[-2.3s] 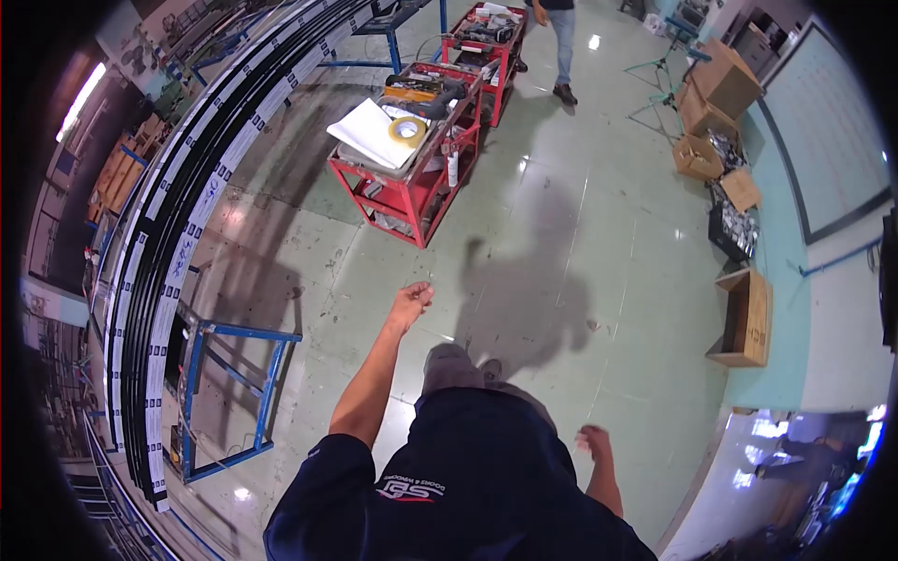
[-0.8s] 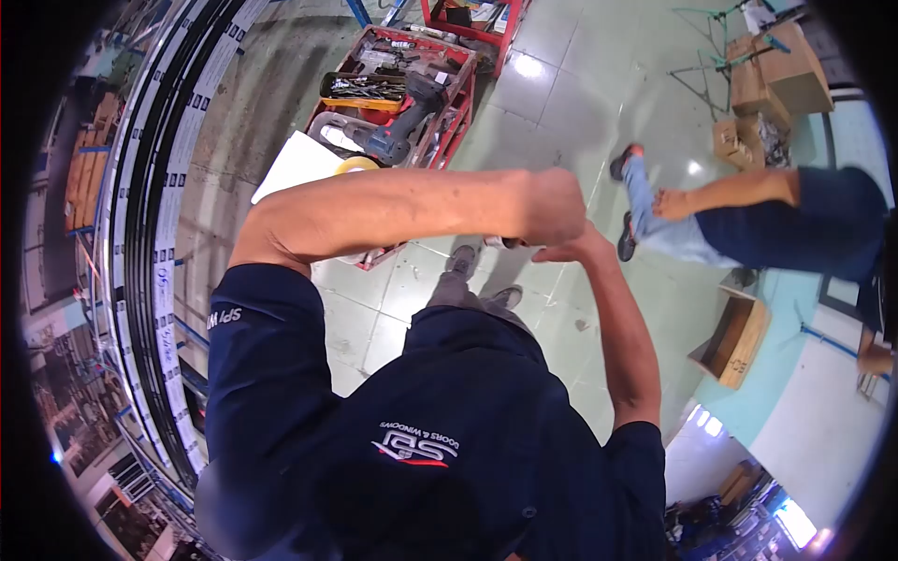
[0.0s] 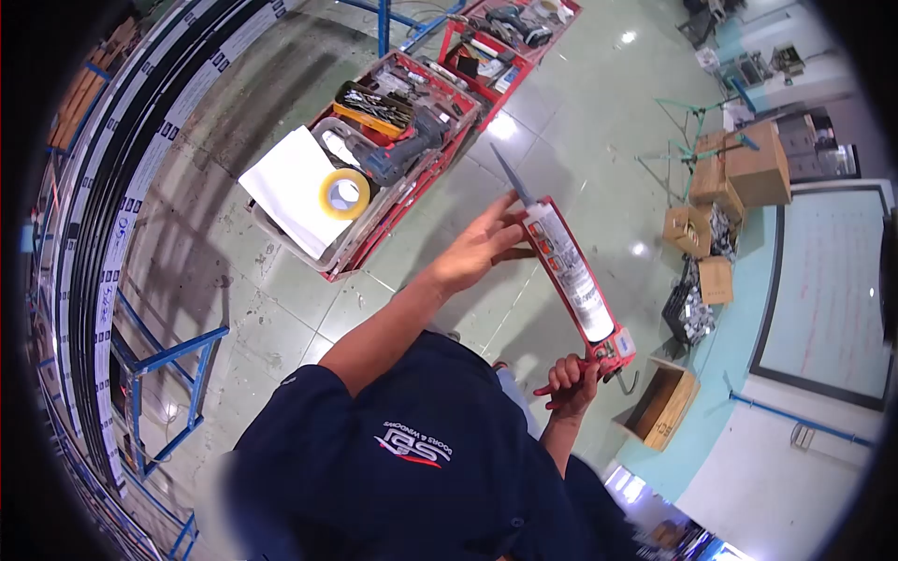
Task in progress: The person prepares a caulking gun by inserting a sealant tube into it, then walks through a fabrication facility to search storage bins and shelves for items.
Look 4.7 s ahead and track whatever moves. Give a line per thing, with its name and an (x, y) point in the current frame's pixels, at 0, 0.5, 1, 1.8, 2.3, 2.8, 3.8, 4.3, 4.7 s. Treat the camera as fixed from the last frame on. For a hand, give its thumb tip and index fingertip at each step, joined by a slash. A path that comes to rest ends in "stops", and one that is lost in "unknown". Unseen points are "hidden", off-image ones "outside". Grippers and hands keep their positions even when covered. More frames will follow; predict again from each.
red caulking gun with sealant tube: (577, 288) (547, 301) (539, 293) (544, 282) (553, 272) (538, 259) (519, 264) (527, 268) (585, 308)
gray plastic sealant nozzle: (512, 177) (478, 170) (468, 165) (449, 175) (439, 141) (421, 130) (378, 136) (377, 142) (538, 243)
left hand: (513, 225)/(520, 197) (488, 197)/(511, 196) (477, 186)/(501, 181) (435, 142)/(458, 153) (453, 140)/(461, 152) (446, 146)/(449, 144) (426, 150)/(412, 161) (376, 114)/(399, 166) (553, 237)/(560, 273)
right hand: (605, 365)/(580, 369) (588, 371)/(558, 389) (588, 365)/(554, 350) (569, 370)/(571, 346) (585, 367)/(577, 343) (578, 351)/(566, 329) (565, 350)/(546, 335) (562, 351)/(543, 329) (550, 342)/(530, 321)

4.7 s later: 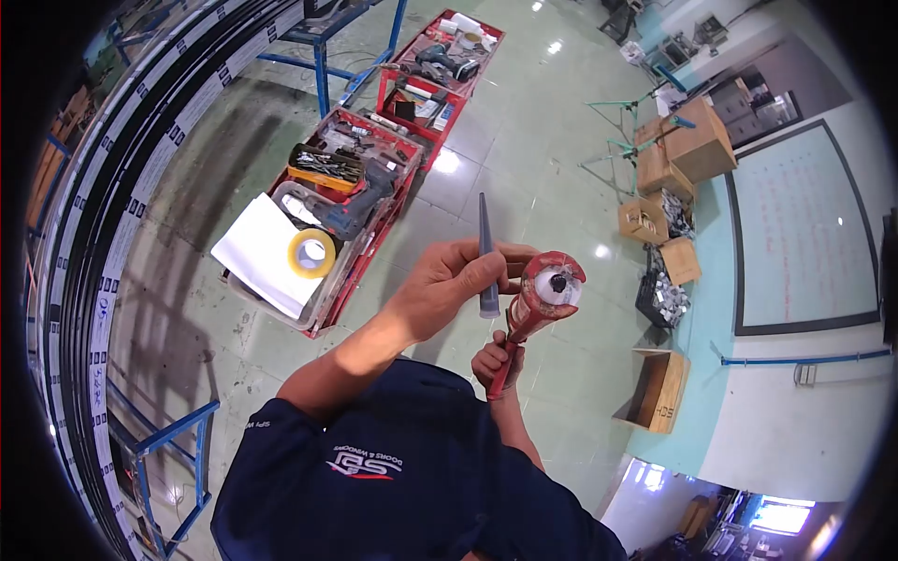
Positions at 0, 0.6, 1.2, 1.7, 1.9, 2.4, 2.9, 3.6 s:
red caulking gun with sealant tube: (537, 306) (544, 318) (542, 312) (570, 304) (569, 301) (555, 304) (550, 334) (540, 323)
gray plastic sealant nozzle: (487, 262) (457, 263) (464, 296) (535, 289) (534, 290) (523, 296) (447, 310) (387, 285)
left hand: (497, 255)/(510, 283) (452, 239)/(471, 255) (462, 284)/(471, 289) (536, 275)/(547, 280) (533, 274)/(544, 279) (515, 273)/(529, 278) (431, 294)/(447, 302) (391, 279)/(391, 287)
right hand: (525, 351)/(502, 336) (541, 376)/(528, 359) (578, 370)/(556, 353) (608, 353)/(579, 342) (609, 350)/(579, 340) (598, 351)/(572, 339) (575, 361)/(558, 357) (565, 345)/(551, 346)

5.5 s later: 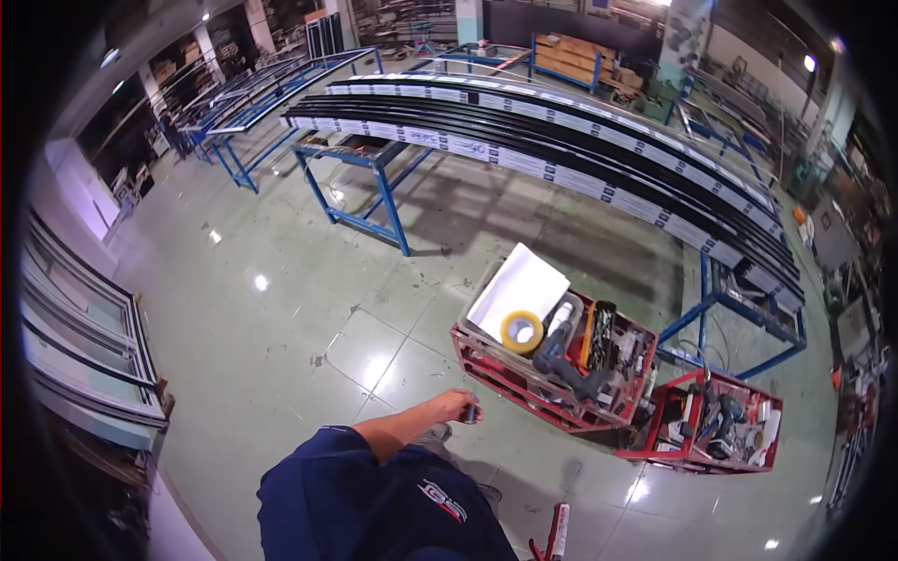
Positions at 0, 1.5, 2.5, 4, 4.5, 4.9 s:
red caulking gun with sealant tube: hidden (545, 543) outside hidden hidden hidden

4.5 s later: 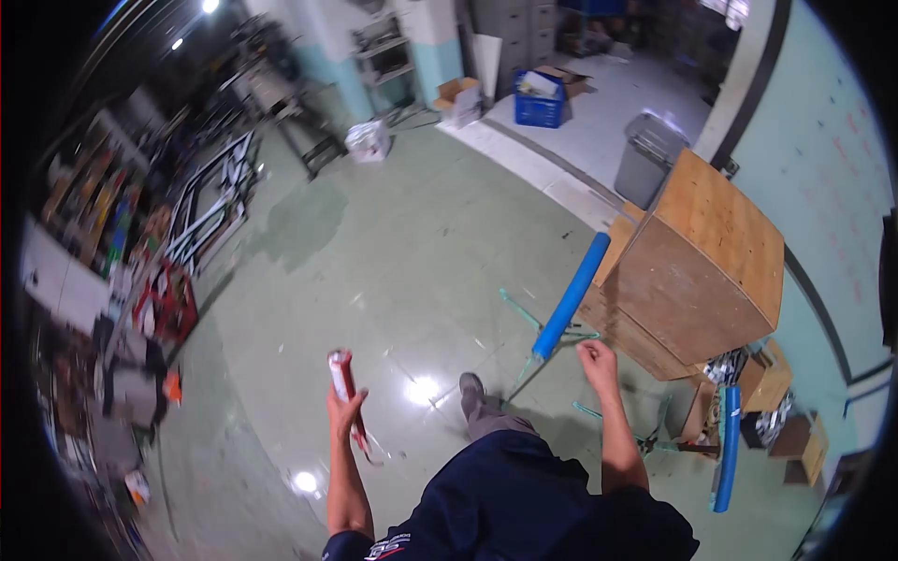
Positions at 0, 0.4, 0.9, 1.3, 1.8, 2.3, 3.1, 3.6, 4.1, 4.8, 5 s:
red caulking gun with sealant tube: (347, 397) (322, 352) (400, 149) (436, 145) (503, 93) (563, 67) (593, 38) (606, 48) (600, 25) (609, 26) (607, 21)
left hand: (364, 396)/(347, 386) (338, 361)/(331, 360) (407, 150)/(402, 146) (444, 146)/(439, 143) (509, 93)/(505, 92) (567, 66)/(561, 67) (597, 38)/(592, 39) (610, 49)/(606, 49) (602, 26)/(599, 26) (613, 27)/(611, 27) (609, 22)/(608, 23)
right hand: (583, 348)/(584, 349) (552, 282)/(555, 283) (550, 253)/(549, 258) (596, 168)/(594, 172) (622, 120)/(620, 124) (638, 79)/(637, 83) (653, 78)/(654, 82) (654, 45)/(654, 48) (645, 47)/(645, 49) (632, 31)/(632, 33) (628, 32)/(629, 34)

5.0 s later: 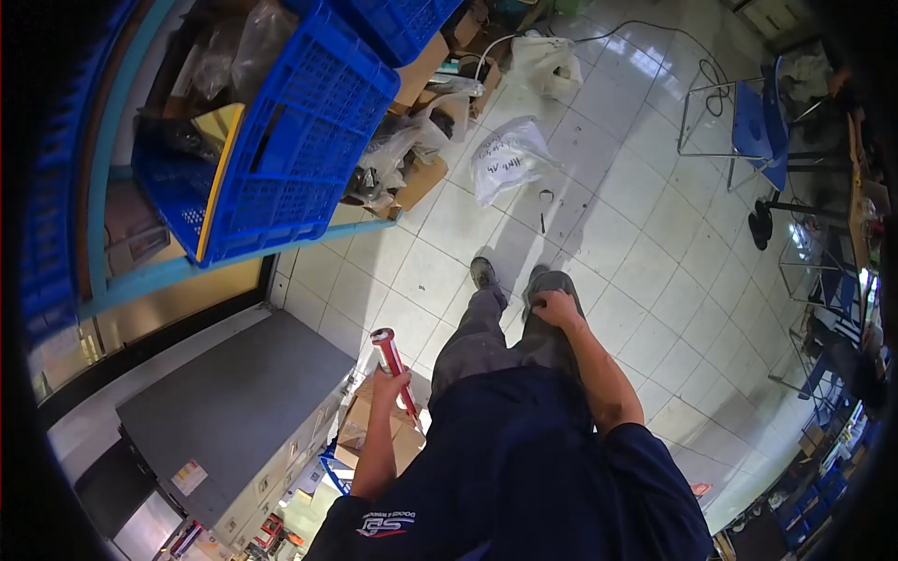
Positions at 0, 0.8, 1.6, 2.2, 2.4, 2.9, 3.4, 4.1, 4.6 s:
red caulking gun with sealant tube: (396, 372) (495, 399) (474, 485) (468, 492) (476, 478) (499, 517) (504, 549) outside outside
left hand: (408, 375)/(404, 369) (506, 400)/(501, 395) (474, 483)/(473, 475) (466, 488)/(467, 483) (475, 481)/(475, 473) (501, 521)/(501, 516) (502, 550)/(505, 547) outside outside
right hand: (534, 309)/(537, 298) (576, 278)/(587, 278) (414, 426)/(423, 408) (428, 433)/(414, 409) (430, 439)/(416, 416) (430, 487)/(430, 470) (427, 527)/(434, 515) (393, 557)/(393, 552) (377, 550)/(377, 548)

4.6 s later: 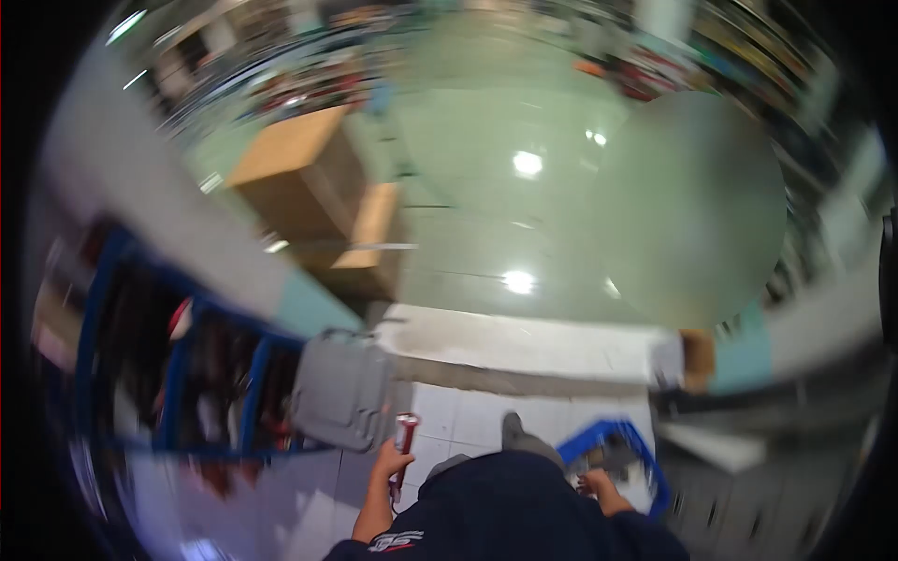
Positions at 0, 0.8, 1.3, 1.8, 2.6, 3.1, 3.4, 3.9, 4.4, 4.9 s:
red caulking gun with sealant tube: (403, 449) (326, 531) (336, 560) (291, 550) (239, 531) (217, 529) (219, 514) (271, 514) (335, 491) (425, 412)
left hand: (411, 458)/(401, 444) (332, 531)/(324, 528) (344, 558)/(337, 558) unknown
right hand: (575, 477)/(576, 478) (216, 378)/(217, 371) (153, 414)/(149, 405) unknown

